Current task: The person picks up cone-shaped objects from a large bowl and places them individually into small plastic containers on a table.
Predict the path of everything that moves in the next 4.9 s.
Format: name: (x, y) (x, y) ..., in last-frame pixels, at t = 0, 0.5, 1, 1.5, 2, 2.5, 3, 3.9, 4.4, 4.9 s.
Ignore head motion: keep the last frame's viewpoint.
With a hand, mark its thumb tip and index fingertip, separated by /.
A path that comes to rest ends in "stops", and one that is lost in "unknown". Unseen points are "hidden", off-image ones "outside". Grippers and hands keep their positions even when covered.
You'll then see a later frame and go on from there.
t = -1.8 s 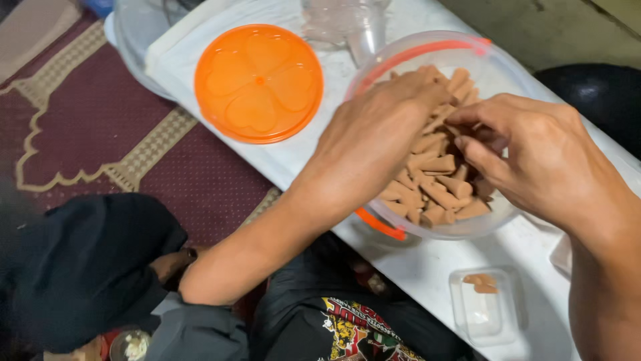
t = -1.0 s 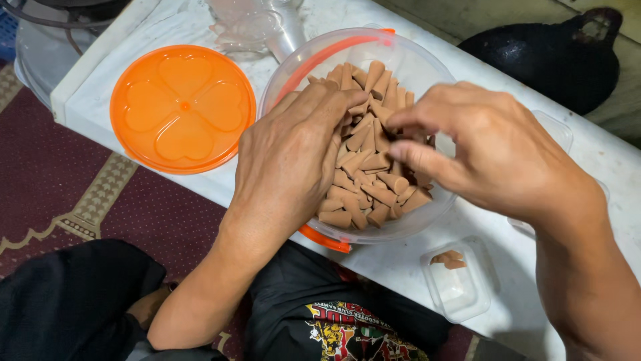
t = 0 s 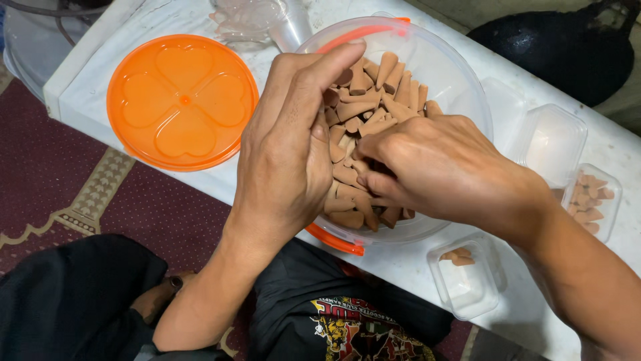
small clear plastic container: (464, 278) (464, 278) (464, 278) (464, 278) (464, 278) (464, 278) (464, 278) (464, 278) (473, 279) (482, 280)
brown incense cone: hidden hidden hidden hidden hidden hidden hidden (444, 134) (529, 260) (504, 297)
left hand: (314, 104)/(356, 48) (311, 115)/(355, 53) (301, 76)/(357, 16) (274, 40)/outside (278, 61)/(321, 2) (290, 65)/(340, 29) (293, 62)/(341, 27) (388, 105)/(404, 84) (552, 280)/(614, 281) (511, 244)/(523, 231)
right hand: (375, 175)/(398, 181) (374, 140)/(380, 164) (345, 171)/(369, 190) (334, 145)/(297, 116) (367, 144)/(327, 102) (420, 113)/(377, 70) (361, 117)/(354, 98) (449, 138)/(456, 136) (560, 254)/(578, 255) (527, 299)/(535, 298)

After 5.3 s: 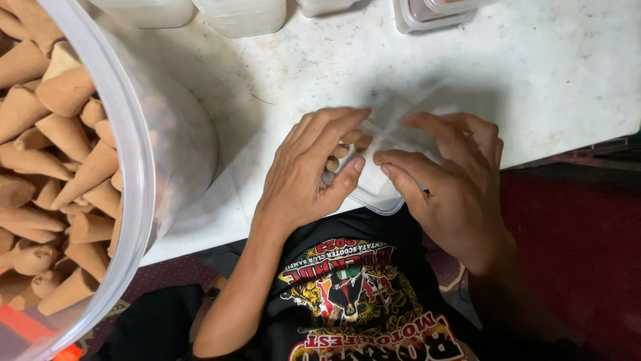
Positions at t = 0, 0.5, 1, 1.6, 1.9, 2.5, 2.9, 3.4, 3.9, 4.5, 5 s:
small clear plastic container: (379, 175) (382, 172) (379, 167) (376, 167) (375, 164) (377, 155) (377, 155) (377, 155) (377, 155) (377, 155) (384, 167)
brown incense cone: (380, 157) (378, 152) (379, 149) (377, 147) (370, 147) stops
brown incense cone: hidden hidden hidden hidden hidden hidden hidden hidden outside (339, 149) (413, 159)
left hand: (363, 157)/(368, 116) (355, 157)/(371, 117) (353, 156)/(371, 114) (349, 156)/(370, 116) (355, 156)/(368, 114) unknown
right hand: (382, 161)/(384, 156) (392, 159)/(382, 156) (379, 158)/(390, 101) (378, 155)/(386, 105) (381, 167)/(385, 107) (78, 235)/(101, 222) outside outside outside (345, 156)/(353, 128) (427, 159)/(430, 147)

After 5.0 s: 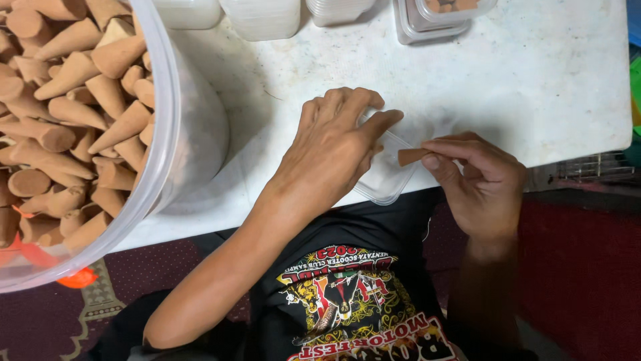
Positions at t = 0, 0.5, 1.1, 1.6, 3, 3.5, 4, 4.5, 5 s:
brown incense cone: (412, 156) (388, 155) (386, 146) (384, 146) (386, 148) (382, 147) (386, 147) stops
left hand: (366, 144)/(395, 112) (365, 147)/(379, 132) (365, 153)/(376, 139) (365, 153)/(375, 131) (348, 172)/(368, 123) (351, 169)/(359, 134) (358, 159)/(359, 136) (356, 155)/(358, 137) (362, 156)/(356, 136)
right hand: (425, 156)/(428, 146) (390, 154)/(389, 147) (399, 161)/(410, 129) (392, 156)/(390, 119) (388, 158)/(390, 124) (378, 159)/(377, 119) (389, 159)/(382, 122) (391, 148)/(382, 122) (392, 151)/(382, 123)

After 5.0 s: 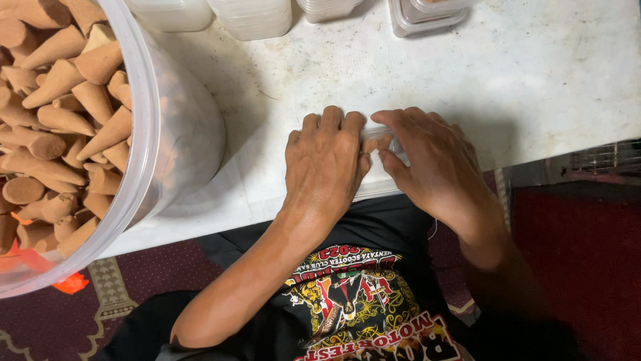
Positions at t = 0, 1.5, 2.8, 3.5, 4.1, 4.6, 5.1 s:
brown incense cone: hidden hidden hidden hidden hidden outside (287, 130)
left hand: (359, 155)/(352, 135) outside outside outside outside outside (199, 289)/(250, 279)
right hand: (388, 150)/(377, 121) outside (11, 129)/(2, 101) outside outside/(30, 93) outside (308, 120)/(312, 100)

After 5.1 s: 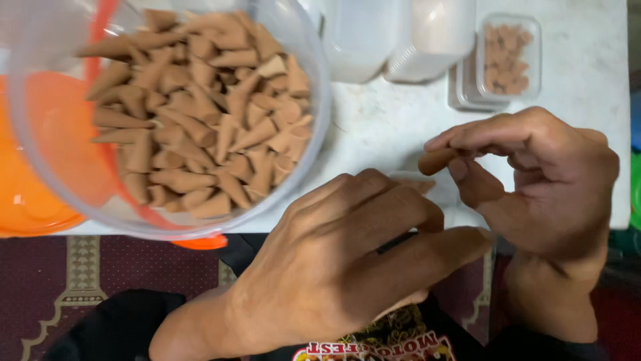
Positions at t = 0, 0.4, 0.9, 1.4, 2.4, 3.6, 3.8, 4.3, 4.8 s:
small clear plastic container: (426, 196) (419, 203) (418, 202) (422, 201) (421, 202) (399, 194) (397, 194) (383, 205) (383, 205)
brown incense cone: (437, 160) (450, 195) (426, 193) (432, 192) (428, 189) (374, 172) stops
left hand: (449, 236)/(477, 236) (429, 186)/(448, 162) (419, 187)/(432, 167) (431, 189)/(430, 166) (413, 186)/(418, 174) (373, 213)/(376, 212) (369, 213)/(372, 209) (361, 225)/(349, 239) (34, 143)/(53, 150)
right hand: (447, 157)/(459, 146) (467, 197)/(469, 188) (442, 196)/(442, 192) (450, 200)/(454, 188) (438, 192)/(441, 153) (428, 179)/(434, 154) (426, 180)/(433, 155) (443, 168)/(440, 161) (232, 166)/(240, 154)

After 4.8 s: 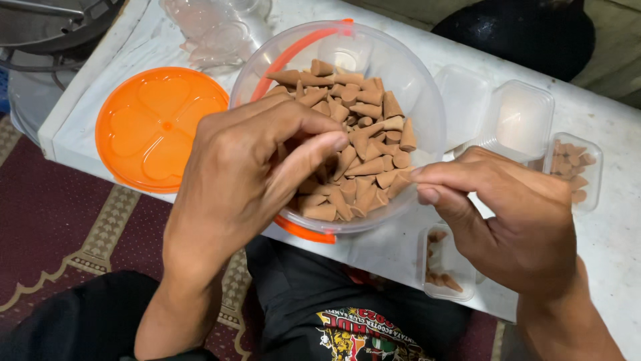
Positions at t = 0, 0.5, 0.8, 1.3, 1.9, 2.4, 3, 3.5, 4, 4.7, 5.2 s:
brown incense cone: hidden hidden (299, 174) (300, 187) (432, 190) (470, 235) (457, 231) (453, 233) (450, 230) hidden hidden
left hand: (341, 138)/(333, 143) (306, 98)/(327, 72) (312, 96)/(324, 61) (267, 111)/(317, 81) (396, 159)/(406, 141) (466, 232)/(479, 207) (442, 214)/(458, 209) (448, 213)/(458, 210) (446, 213)/(458, 211) (452, 242)/(456, 215) (290, 256)/(327, 223)
right hand: (422, 189)/(419, 182) (369, 150)/(356, 146) (340, 159)/(329, 148) (326, 187)/(299, 198) (447, 197)/(437, 187) (474, 241)/(478, 235) (460, 235)/(460, 228) (454, 241)/(463, 214) (454, 240)/(461, 214) (501, 219)/(502, 206) (384, 182)/(390, 185)

